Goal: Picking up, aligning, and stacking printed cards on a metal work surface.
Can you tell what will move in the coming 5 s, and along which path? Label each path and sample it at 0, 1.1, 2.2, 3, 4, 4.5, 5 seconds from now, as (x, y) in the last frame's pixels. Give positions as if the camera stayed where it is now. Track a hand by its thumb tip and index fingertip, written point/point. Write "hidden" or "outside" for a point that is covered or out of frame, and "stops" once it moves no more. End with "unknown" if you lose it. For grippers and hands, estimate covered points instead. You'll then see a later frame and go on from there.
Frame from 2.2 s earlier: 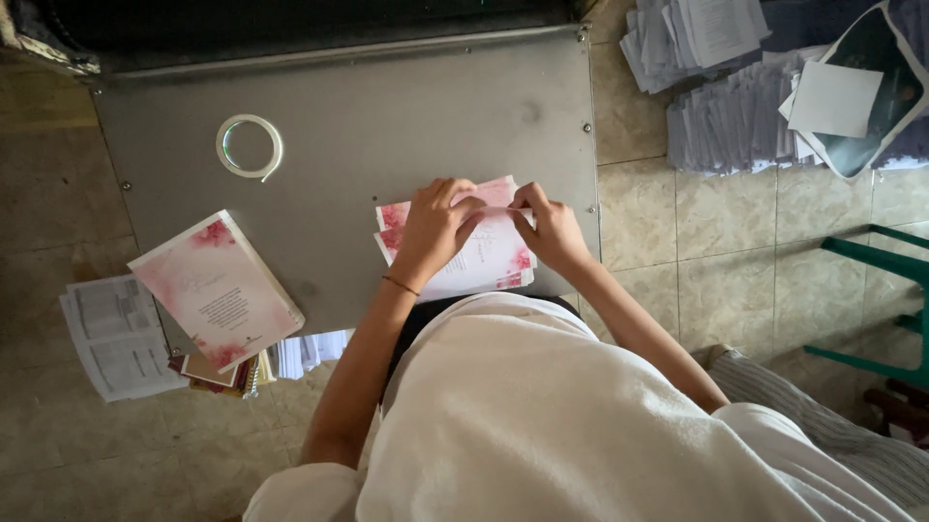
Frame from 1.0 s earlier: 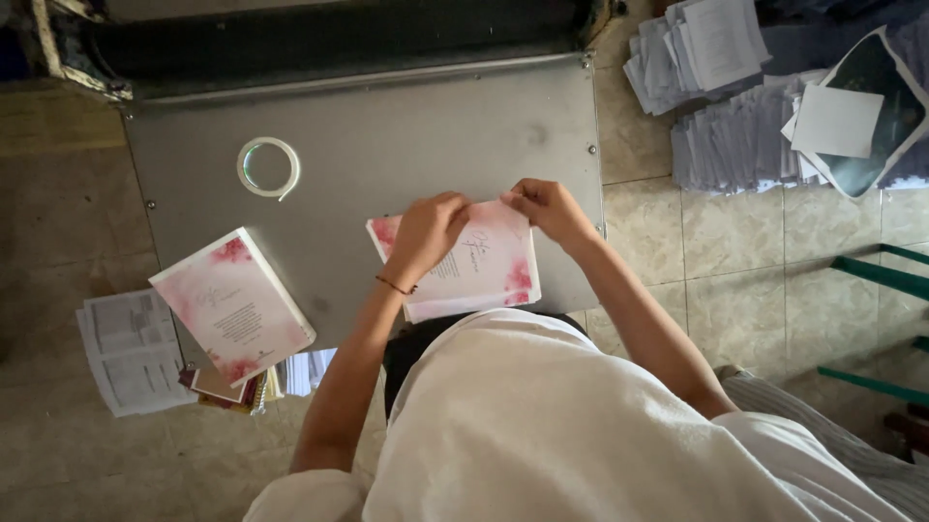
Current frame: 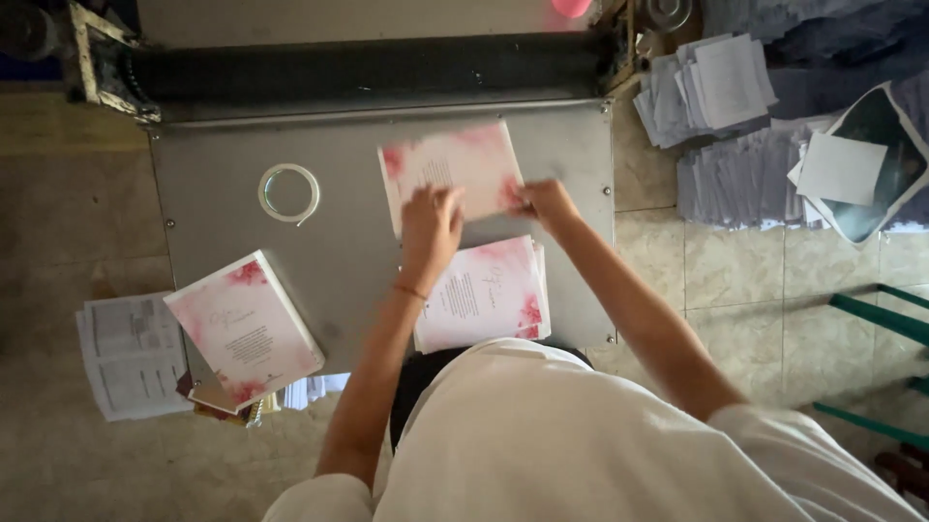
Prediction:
pink floral printed card: (476, 294) (468, 296) (440, 125) hidden hidden hidden hidden
pink floral printed card: hidden hidden (472, 292) (470, 298) (448, 213) (451, 181) (442, 115)
left hand: (462, 208)/(462, 192) (497, 269)/(496, 253) (489, 270)/(489, 244) (487, 282)/(486, 259) (449, 173)/(446, 168) (459, 174)/(462, 151) (481, 263)/(484, 249)
right hand: (513, 186)/(514, 191) (525, 273)/(533, 247) (492, 146)/(488, 150) (533, 264)/(533, 249) (523, 246)/(518, 242) (513, 204)/(507, 211) (495, 130)/(495, 153)

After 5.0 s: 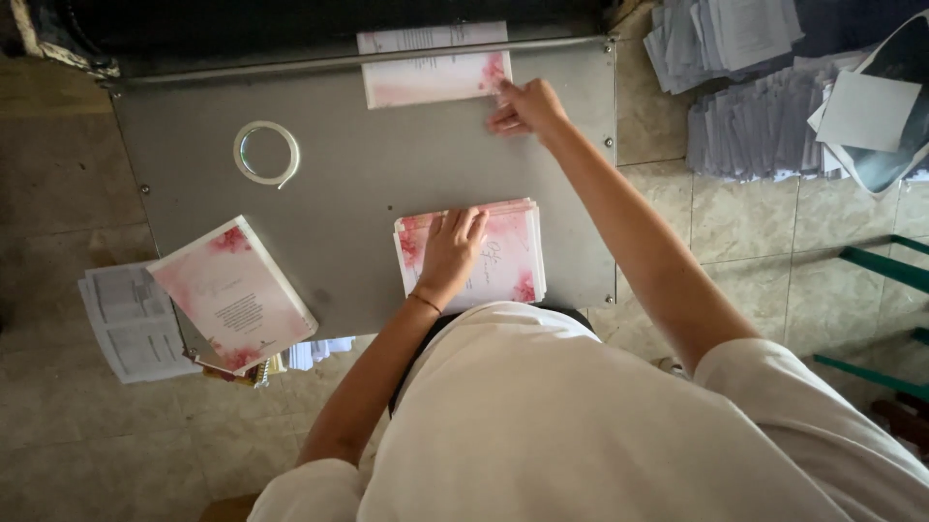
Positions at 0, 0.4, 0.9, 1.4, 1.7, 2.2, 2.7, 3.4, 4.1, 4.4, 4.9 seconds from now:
pink floral printed card: (436, 65) (435, 39) hidden hidden hidden hidden hidden hidden hidden hidden hidden
pink floral printed card: (470, 260) (470, 260) (470, 260) (470, 264) (464, 278) (471, 142) (439, 68) hidden hidden hidden hidden
pink floral printed card: hidden hidden hidden hidden hidden (470, 261) (470, 261) (462, 263) (459, 115) (442, 65) (436, 39)
left hand: (482, 229)/(485, 214) (486, 233)/(484, 224) (486, 233)/(484, 220) (486, 233)/(480, 226) (479, 232)/(479, 227) (467, 141)/(466, 115) (472, 223)/(470, 221) (464, 224)/(465, 221) (446, 186)/(446, 179) (468, 228)/(471, 214) (480, 231)/(463, 229)
right hand: (495, 81)/(496, 108) (556, 126)/(556, 124) (565, 161)/(565, 149) (558, 173)/(558, 158) (560, 203)/(553, 194) (527, 170)/(523, 168) (496, 86)/(494, 90) (544, 225)/(536, 215) (528, 133)/(531, 136) (503, 68)/(511, 85) (546, 112)/(550, 97)

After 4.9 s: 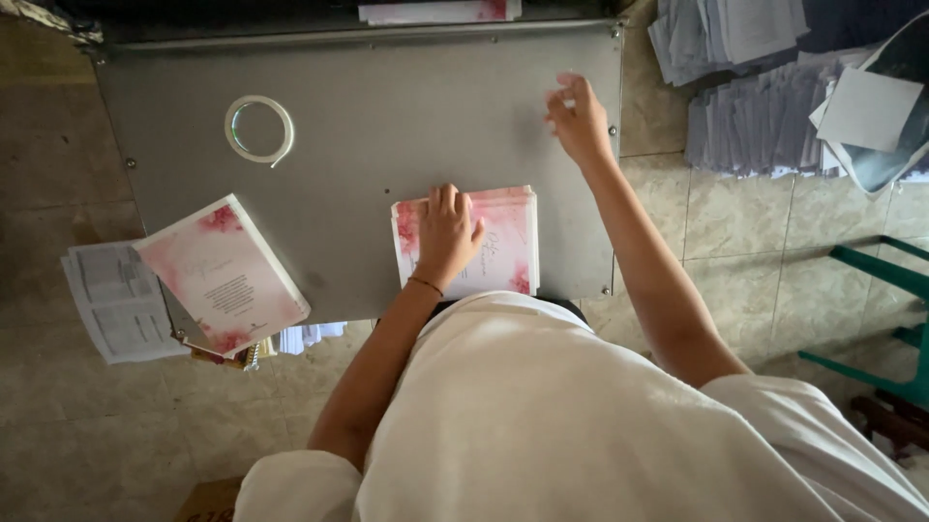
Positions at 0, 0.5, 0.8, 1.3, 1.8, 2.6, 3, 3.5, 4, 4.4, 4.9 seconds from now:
pink floral printed card: (466, 246) (464, 248) (462, 254) (463, 145) (435, 41) hidden hidden hidden hidden hidden hidden
pink floral printed card: hidden hidden hidden (467, 243) (467, 243) (466, 242) (465, 209) (454, 93) (439, 16) (439, 16) hidden
left hand: (479, 216)/(463, 213) (475, 223)/(462, 215) (474, 219)/(463, 216) (459, 133)/(454, 106) (455, 218)/(457, 198) (455, 213)/(452, 205) (438, 184)/(435, 174) (454, 215)/(456, 204) (465, 230)/(457, 195) (465, 230)/(453, 206) (464, 226)/(448, 213)
right hand: (551, 94)/(556, 79) (557, 170)/(550, 148) (552, 210)/(547, 199) (523, 157)/(522, 163) (506, 44)/(509, 73) (543, 200)/(530, 216) (538, 232)/(534, 231) (518, 121)/(515, 127) (537, 74)/(530, 91) (576, 117)/(568, 122) (548, 178)/(542, 164)

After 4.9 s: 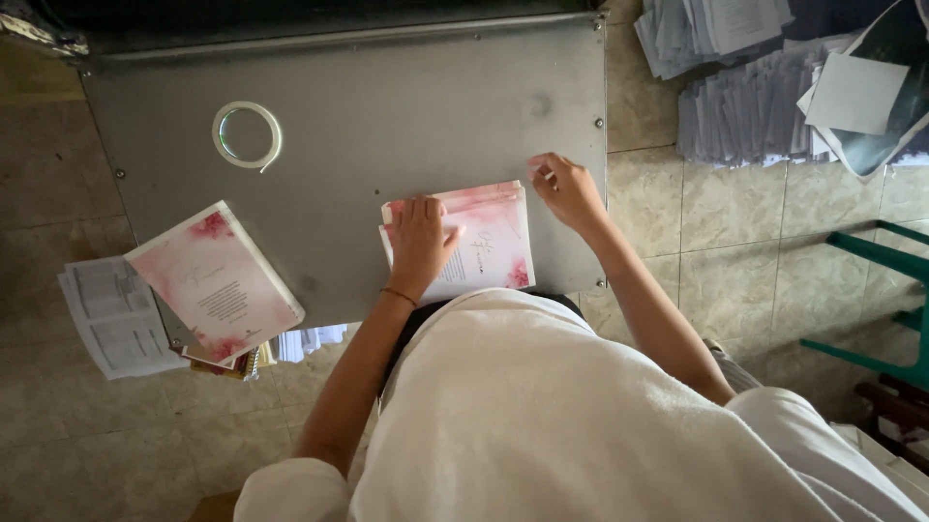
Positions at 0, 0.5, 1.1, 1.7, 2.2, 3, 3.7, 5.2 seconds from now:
pink floral printed card: (457, 252) (454, 161) (419, 43) hidden hidden hidden hidden hidden
pink floral printed card: hidden (459, 255) (455, 247) (455, 247) (451, 255) (431, 91) (415, 17) hidden
pink floral printed card: hidden hidden hidden hidden hidden (459, 246) (453, 247) (424, 73)
left hand: (456, 228)/(439, 216) (433, 134)/(424, 102) (457, 224)/(455, 195) (465, 225)/(460, 200) (459, 225)/(455, 215) (442, 192)/(446, 183) (463, 223)/(454, 214) (449, 191)/(453, 173)
right hand: (536, 177)/(531, 163) (523, 173)/(518, 176) (496, 51)/(489, 64) (545, 126)/(537, 116) (534, 155)/(525, 142) (491, 115)/(496, 117) (525, 138)/(525, 133) (484, 98)/(485, 100)

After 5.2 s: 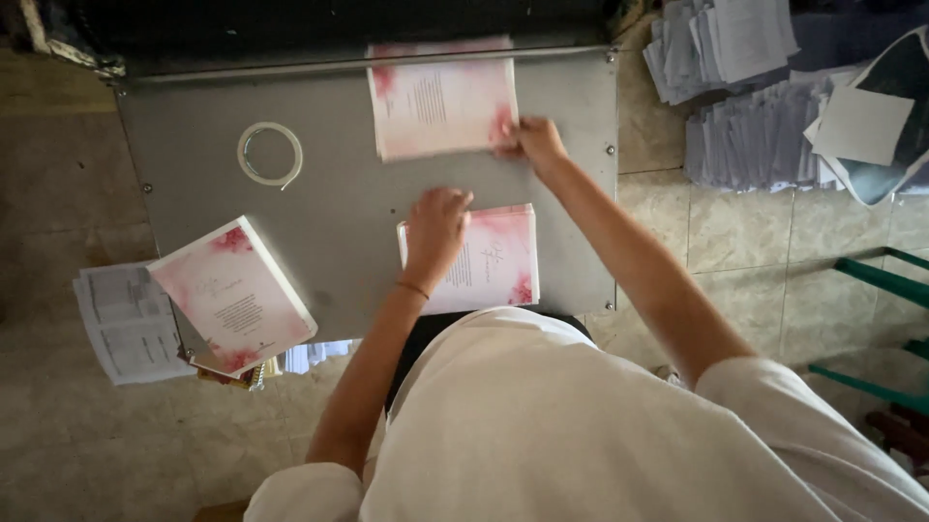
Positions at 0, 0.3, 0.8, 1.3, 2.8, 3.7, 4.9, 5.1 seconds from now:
pink floral printed card: (443, 99) (438, 70) (432, 42) hidden hidden hidden hidden hidden
pink floral printed card: (469, 261) (469, 261) (468, 267) (457, 197) hidden hidden hidden hidden
pink floral printed card: hidden hidden hidden (472, 274) (456, 199) (440, 59) hidden hidden
pink floral printed card: hidden hidden hidden hidden (471, 267) (471, 267) (464, 248) (452, 189)
left hand: (464, 213)/(469, 196) (470, 242)/(470, 217) (473, 240)/(465, 231) (446, 166)/(445, 156) (453, 159)/(453, 152) (466, 249)/(456, 228) (463, 223)/(454, 217) (448, 158)/(443, 135)
right hand: (500, 124)/(501, 125) (502, 78)/(516, 94) (557, 165)/(554, 157) (541, 215)/(531, 214) (535, 225)/(531, 217) (525, 105)/(532, 88) (531, 244)/(533, 218) (529, 213)/(525, 211)

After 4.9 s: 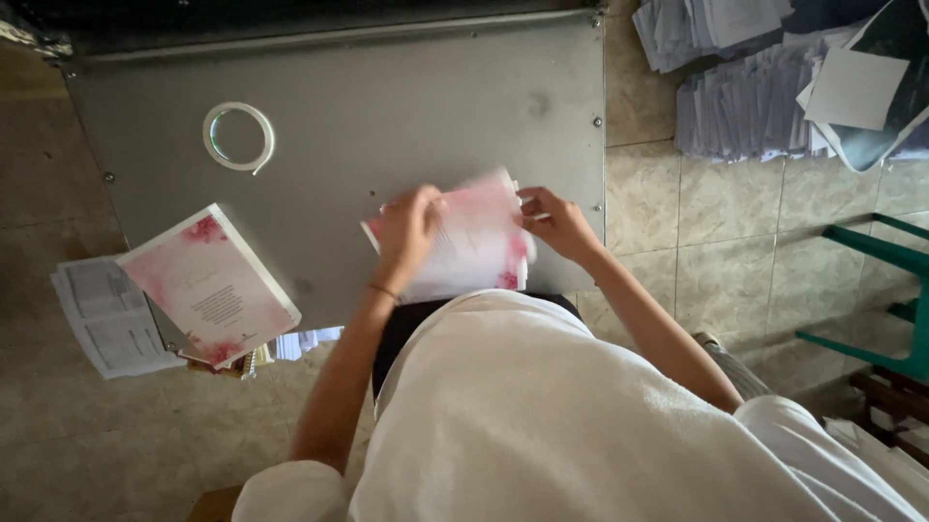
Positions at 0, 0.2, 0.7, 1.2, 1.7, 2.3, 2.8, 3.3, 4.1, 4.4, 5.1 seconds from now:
pink floral printed card: (449, 229) (433, 167) (421, 42) (413, 13) hidden hidden hidden hidden hidden hidden hidden
pink floral printed card: hidden (455, 249) (455, 249) (451, 251) (452, 265) (449, 250) (458, 130) (429, 38) hidden hidden hidden
pink floral printed card: hidden hidden hidden hidden hidden hidden (455, 246) (455, 246) (448, 231) (447, 168) (426, 30)
left hand: (447, 202)/(438, 197) (428, 134)/(421, 109) (458, 227)/(458, 206) (467, 228)/(450, 220) (461, 238)/(455, 223) (453, 211)/(451, 210) (436, 142)/(434, 143) (459, 232)/(447, 219) (450, 199)/(447, 192) (429, 151)/(425, 122) (455, 233)/(448, 215)
right hand: (519, 222)/(520, 195) (516, 190)/(512, 188) (482, 62)/(490, 70) (543, 129)/(544, 123) (542, 210)/(532, 196) (534, 218)/(526, 208) (524, 149)/(531, 162) (503, 54)/(497, 72) (532, 205)/(520, 207) (516, 185)/(514, 183) (509, 77)/(509, 78)

